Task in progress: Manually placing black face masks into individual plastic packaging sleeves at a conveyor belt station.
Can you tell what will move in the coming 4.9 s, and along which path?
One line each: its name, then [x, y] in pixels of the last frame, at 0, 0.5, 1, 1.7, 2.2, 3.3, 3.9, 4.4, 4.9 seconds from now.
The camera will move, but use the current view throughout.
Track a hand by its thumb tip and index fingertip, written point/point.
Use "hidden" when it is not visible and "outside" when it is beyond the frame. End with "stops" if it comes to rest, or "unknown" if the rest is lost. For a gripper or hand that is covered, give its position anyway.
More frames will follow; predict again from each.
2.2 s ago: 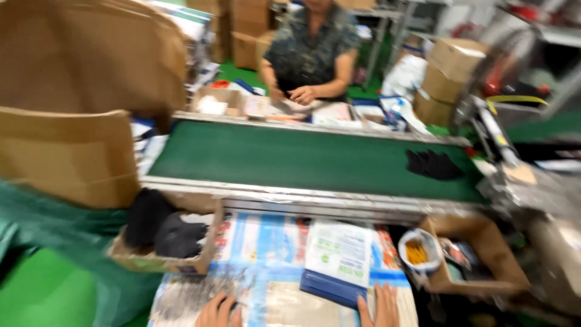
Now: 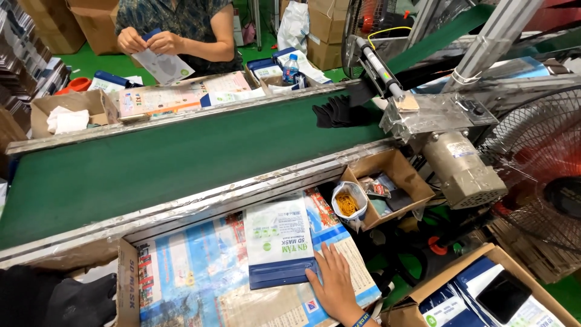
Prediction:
stack of black face masks: [345, 113] [345, 113] [204, 179] [199, 180] outside outside outside outside outside
white and blue plastic sleeve: [279, 243] [279, 243] [279, 243] [279, 243] [279, 243] [286, 249] [282, 267] [300, 288] [297, 304]
right hand: [308, 272]/[315, 251] [311, 207]/[320, 181] [219, 186]/[225, 168] [218, 181]/[221, 164] outside/[225, 311] [298, 279]/[297, 275] [288, 270]/[278, 269] [279, 307]/[272, 288] outside/[256, 317]

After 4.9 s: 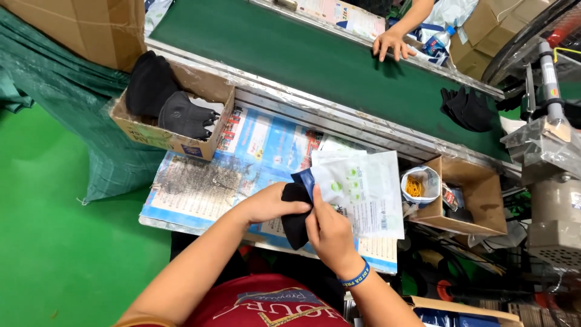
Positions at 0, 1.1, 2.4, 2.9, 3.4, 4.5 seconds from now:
white and blue plastic sleeve: [354, 193] [345, 201] hidden hidden [318, 174] hidden
pile of white and blue sleeves: [340, 154] [340, 154] [340, 154] [340, 154] [340, 154] [341, 178]
left hand: [307, 198]/[310, 197] [302, 193]/[303, 185] [298, 235]/[299, 231] [300, 231]/[307, 226] [290, 136]/[290, 135] [324, 176]/[315, 153]

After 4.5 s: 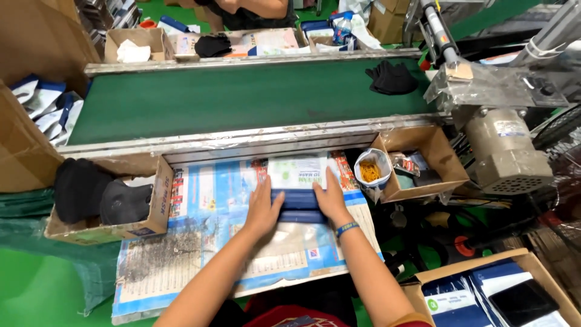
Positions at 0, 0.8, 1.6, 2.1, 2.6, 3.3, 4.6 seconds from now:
stack of black face masks: [392, 78] [392, 78] [318, 89] [239, 117] [248, 165] [242, 253] [231, 254]
white and blue plastic sleeve: [298, 183] [294, 201] stops
pile of white and blue sleeves: [298, 191] [289, 206] stops
left hand: [281, 196]/[265, 178] [233, 227]/[228, 207] [232, 230]/[227, 212] [226, 115]/[208, 117] [243, 165]/[221, 124] [220, 271]/[213, 245] [224, 255]/[222, 226]
right hand: [315, 185]/[329, 167] [284, 199]/[288, 178] [314, 93]/[327, 90] [252, 122]/[255, 115] [264, 163]/[257, 148] [236, 270]/[230, 244] [310, 234]/[306, 227]

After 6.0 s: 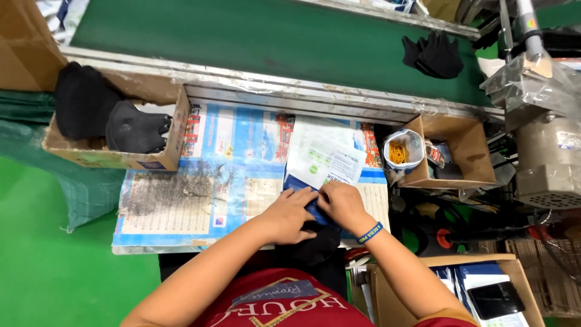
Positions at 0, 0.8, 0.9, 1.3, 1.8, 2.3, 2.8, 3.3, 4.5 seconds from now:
stack of black face masks: [313, 245] [306, 253] [306, 253] [308, 254] [309, 212] [274, 197] hidden hidden hidden
stack of black face masks: [434, 55] [434, 55] [434, 55] [434, 55] [434, 55] [434, 55] [434, 55] [434, 55] [366, 43]
white and blue plastic sleeve: [325, 170] [318, 162] [319, 158] [313, 168] [308, 183] [309, 183] [287, 232] [300, 244] outside
left hand: [312, 240]/[312, 224] [309, 244]/[311, 228] [309, 244]/[311, 227] [310, 244]/[311, 225] [300, 209]/[309, 194] [283, 186]/[284, 181] [307, 250]/[321, 225] [294, 227]/[285, 193] [220, 114]/[222, 110]
right hand: [320, 197]/[323, 195] [319, 183]/[324, 182] [322, 181]/[327, 181] [311, 186]/[309, 176] [325, 174]/[317, 169] [288, 205]/[285, 175] [284, 267]/[266, 240] [314, 219]/[309, 212] [363, 54]/[381, 44]

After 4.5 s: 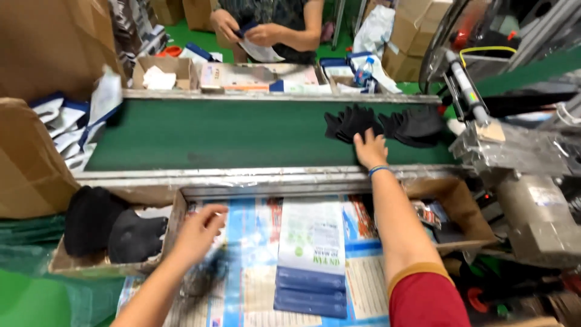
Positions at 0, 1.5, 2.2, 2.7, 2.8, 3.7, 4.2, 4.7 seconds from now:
stack of black face masks: [354, 124] [226, 311] outside outside outside [258, 298] hidden hidden
white and blue plastic sleeve: [311, 243] [311, 243] [311, 243] [314, 239] [316, 244] [301, 275] outside outside
left hand: [219, 212]/[222, 206] [226, 304]/[220, 280] outside/[251, 294] outside/[313, 311] outside/[311, 310] [275, 282]/[277, 271] outside outside
right hand: [352, 135]/[367, 125] [241, 308]/[247, 290] [325, 287]/[323, 279] [321, 271]/[318, 259] [314, 273]/[308, 261] [278, 307]/[274, 276] outside outside

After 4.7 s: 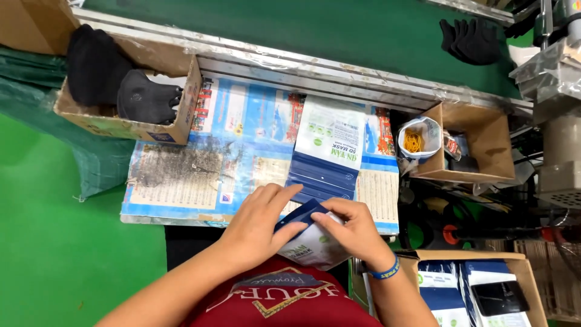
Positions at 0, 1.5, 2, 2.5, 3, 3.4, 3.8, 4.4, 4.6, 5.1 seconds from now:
stack of black face masks: [470, 42] [470, 42] [423, 19] [318, 9] [297, 65] [215, 188] [224, 181] [284, 231] [315, 236] [310, 241]
white and blue plastic sleeve: [313, 236] [330, 165] hidden hidden hidden hidden hidden hidden hidden hidden
left hand: [300, 226]/[298, 198] [272, 133]/[280, 141] [236, 159]/[242, 164] [300, 34]/[274, 33] [282, 101]/[247, 38] [233, 198]/[213, 145] [226, 195]/[221, 152] [275, 212]/[279, 183] [317, 217]/[321, 186] [320, 220]/[320, 205]
right hand: [316, 220]/[313, 216] [406, 180]/[404, 173] [411, 47]/[435, 38] [321, 45]/[322, 39] [301, 102]/[299, 72] [242, 190]/[236, 157] [241, 188]/[243, 175] [330, 182]/[332, 177] [332, 177]/[335, 176] [330, 167]/[327, 154]

